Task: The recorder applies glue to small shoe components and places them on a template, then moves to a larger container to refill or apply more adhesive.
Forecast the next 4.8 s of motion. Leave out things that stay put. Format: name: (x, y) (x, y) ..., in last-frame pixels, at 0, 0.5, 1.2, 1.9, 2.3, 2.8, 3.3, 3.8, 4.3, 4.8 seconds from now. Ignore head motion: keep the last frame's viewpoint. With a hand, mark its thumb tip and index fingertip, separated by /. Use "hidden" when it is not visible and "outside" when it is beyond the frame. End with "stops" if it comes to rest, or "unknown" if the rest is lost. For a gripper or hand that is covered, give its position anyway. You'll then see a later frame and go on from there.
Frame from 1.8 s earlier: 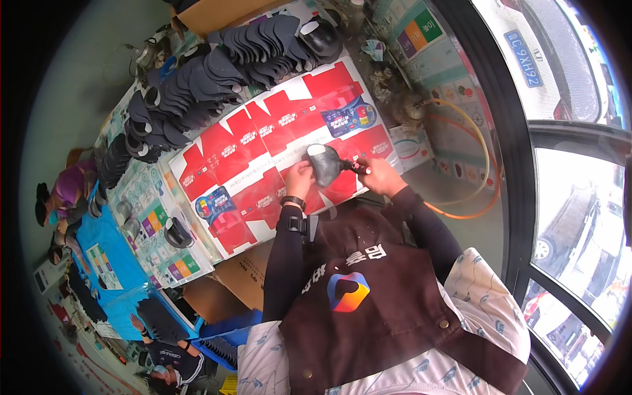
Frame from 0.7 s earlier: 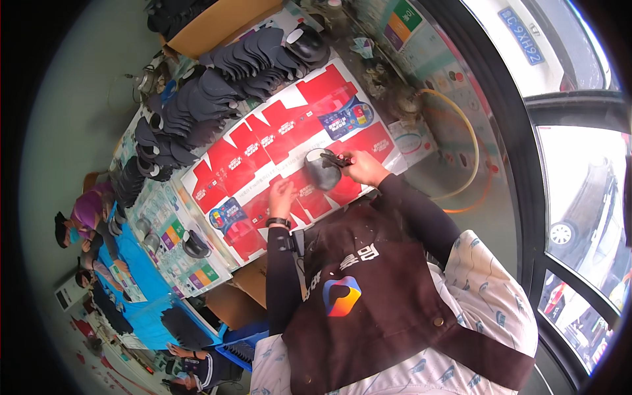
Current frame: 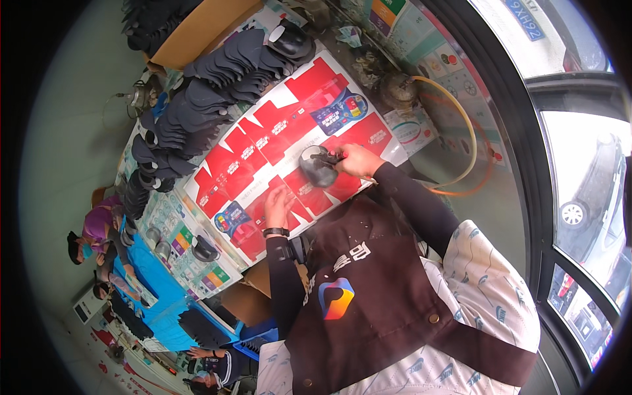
black shoe piece with white patch: (318, 166) (318, 166) (318, 166) (318, 166) (318, 166) (318, 166) (324, 164) (318, 165) (200, 260) (177, 266)
black glue spray gun with hoses: (330, 158) (332, 164) (332, 160) (341, 164) (338, 168) (341, 165) (349, 152) (347, 155) (334, 141) (303, 167)
left hand: (283, 190)/(284, 186) (283, 184)/(285, 182) (292, 170)/(294, 173) (302, 170)/(301, 173) (301, 170)/(302, 173) (304, 171)/(303, 175) (316, 168)/(316, 170) (319, 170)/(317, 174) (204, 273)/(201, 271) (185, 271)/(186, 270)
right hand: (339, 165)/(335, 157) (341, 172)/(339, 165) (340, 167)/(336, 160) (345, 173)/(343, 166) (346, 173)/(340, 169) (349, 168)/(344, 166) (359, 156)/(353, 151) (357, 164)/(351, 155) (344, 151)/(333, 144) (314, 180)/(308, 174)

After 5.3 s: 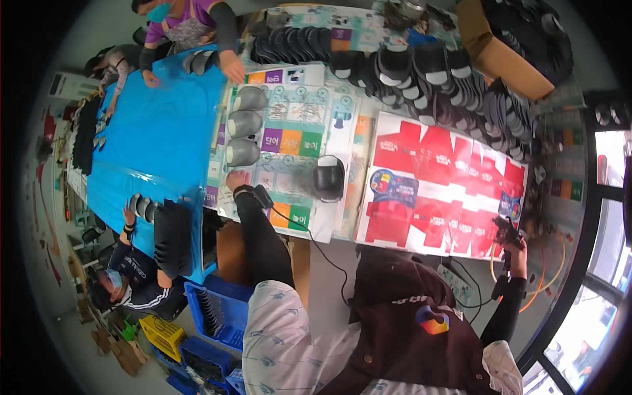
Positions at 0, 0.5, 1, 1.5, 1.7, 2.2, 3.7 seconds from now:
black shoe piece with white patch: (329, 178) (330, 177) (477, 233) (493, 229) stops
black glue spray gun with hoses: (508, 233) (517, 250) (525, 253) (516, 244) stops
left hand: (250, 168)/(246, 167) (316, 179)/(312, 179) (464, 226)/(464, 215) (482, 221)/(478, 214) stops
right hand: (507, 247)/(505, 236) (512, 260)/(514, 247) (522, 263)/(524, 250) (518, 249)/(515, 245) stops

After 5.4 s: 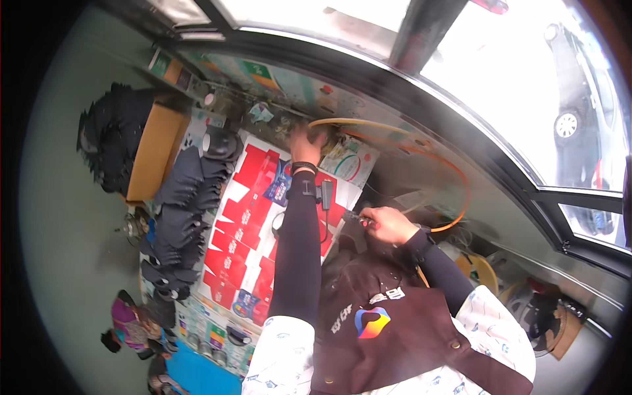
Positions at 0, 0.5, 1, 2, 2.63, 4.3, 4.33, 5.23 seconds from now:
black shoe piece with white patch: (279, 223) (279, 223) (279, 223) (279, 223) (279, 223) (293, 227) stops
black glue spray gun with hoses: (359, 219) (368, 209) (364, 212) (375, 208) (379, 201) (307, 222) (304, 224) (295, 208)
left hand: (323, 133)/(306, 124) (312, 127)/(305, 130) (291, 124)/(289, 123) (318, 127)/(310, 129) (316, 132)/(305, 132) (291, 235)/(288, 232) (292, 235)/(288, 232) (295, 231)/(293, 229)
right hand: (369, 224)/(367, 218) (380, 219)/(373, 212) (371, 217)/(371, 213) (381, 213)/(378, 207) (386, 209)/(382, 200) (314, 229)/(311, 221) (309, 230)/(307, 222) (302, 212)/(299, 205)

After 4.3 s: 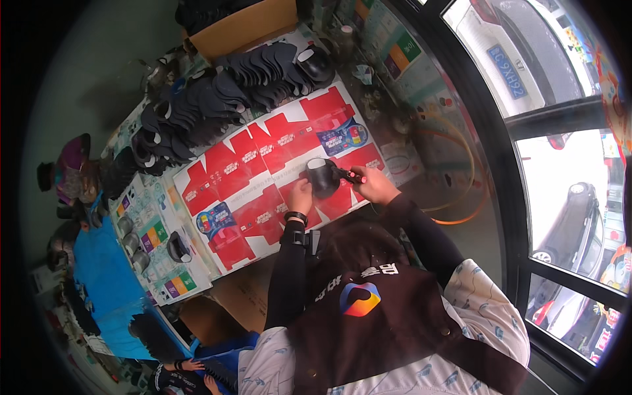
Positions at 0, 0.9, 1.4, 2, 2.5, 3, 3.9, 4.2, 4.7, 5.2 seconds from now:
black glue spray gun with hoses: (351, 177) (348, 157) (353, 161) (351, 163) (353, 177) (357, 175) (345, 165) (347, 159) (345, 161) (349, 155)
left hand: (309, 183)/(304, 179) (315, 181)/(310, 180) (315, 181)/(310, 178) (315, 182)/(309, 178) (314, 184)/(310, 180) (317, 183)/(313, 180) (312, 180)/(303, 179) (281, 194)/(280, 195) (271, 202)/(272, 201) (275, 200)/(276, 200)
right hand: (353, 184)/(352, 177) (355, 167)/(351, 161) (361, 168)/(358, 165) (354, 170)/(353, 166) (356, 186)/(354, 177) (362, 181)/(358, 176) (348, 180)/(343, 173) (348, 173)/(346, 169) (348, 176)/(345, 175) (350, 172)/(342, 165)

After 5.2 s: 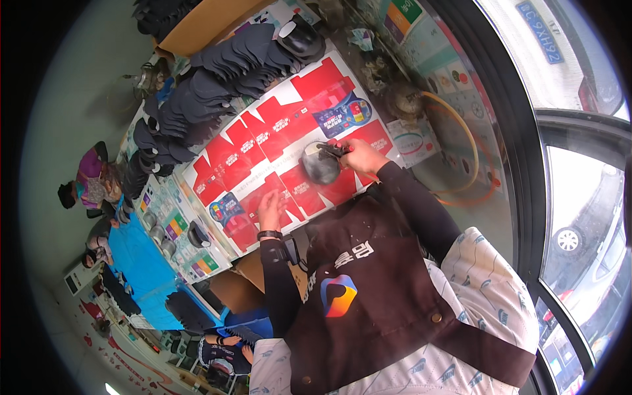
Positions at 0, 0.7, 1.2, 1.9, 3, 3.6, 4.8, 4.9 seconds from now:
black shoe piece with white patch: (320, 163) (320, 163) (318, 162) (191, 257) (179, 261) stops
black shoe piece with white patch: (199, 234) (199, 234) (199, 234) (199, 234) (199, 234) (200, 234) (214, 290) (208, 289)
black glue spray gun with hoses: (336, 150) (340, 158) (379, 132) hidden (383, 147) stops
left hand: (275, 192)/(277, 190) (294, 174)/(295, 175) (313, 170)/(311, 174) (194, 267)/(193, 261) (191, 268)/(193, 265) (208, 228)/(204, 231) (227, 287)/(226, 273) (223, 285)/(221, 273)
right hand: (343, 163)/(337, 153) (348, 164)/(342, 160) (390, 148)/(385, 131) (347, 167)/(335, 155) (333, 249)/(329, 238) (358, 255)/(354, 246) (242, 274)/(243, 261) (234, 276)/(234, 263)

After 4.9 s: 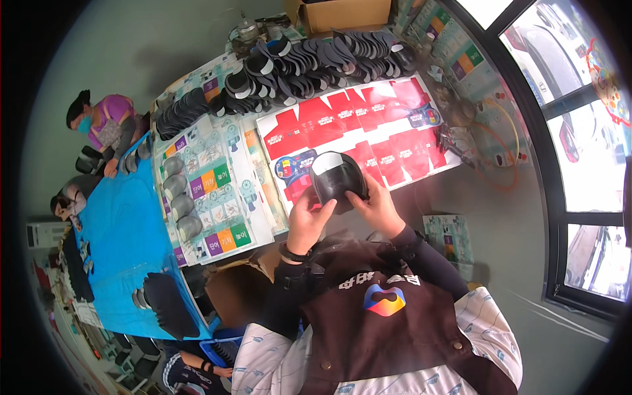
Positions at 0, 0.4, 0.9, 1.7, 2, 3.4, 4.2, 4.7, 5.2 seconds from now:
black shoe piece with white patch: (338, 181) (270, 181) (274, 179) (294, 168) (329, 164) hidden hidden hidden (297, 180)
square yellow adhesive can with red cap: hidden hidden hidden hidden hidden (393, 174) (439, 282) (434, 294) (437, 299)
left hand: (333, 201)/(331, 188) (269, 189)/(265, 190) (279, 190)/(267, 179) (287, 194)/(289, 174) (329, 177)/(334, 161) (405, 182)/(400, 174) (456, 292)/(452, 293) (454, 296)/(458, 292) (456, 177)/(454, 178)
right hand: (350, 194)/(354, 179) (401, 209)/(402, 202) (468, 270)/(468, 267) (475, 290)/(474, 289) (474, 265)/(473, 264) (424, 319)/(424, 319) (419, 367)/(419, 367) (405, 349)/(405, 347) (398, 322)/(394, 320)

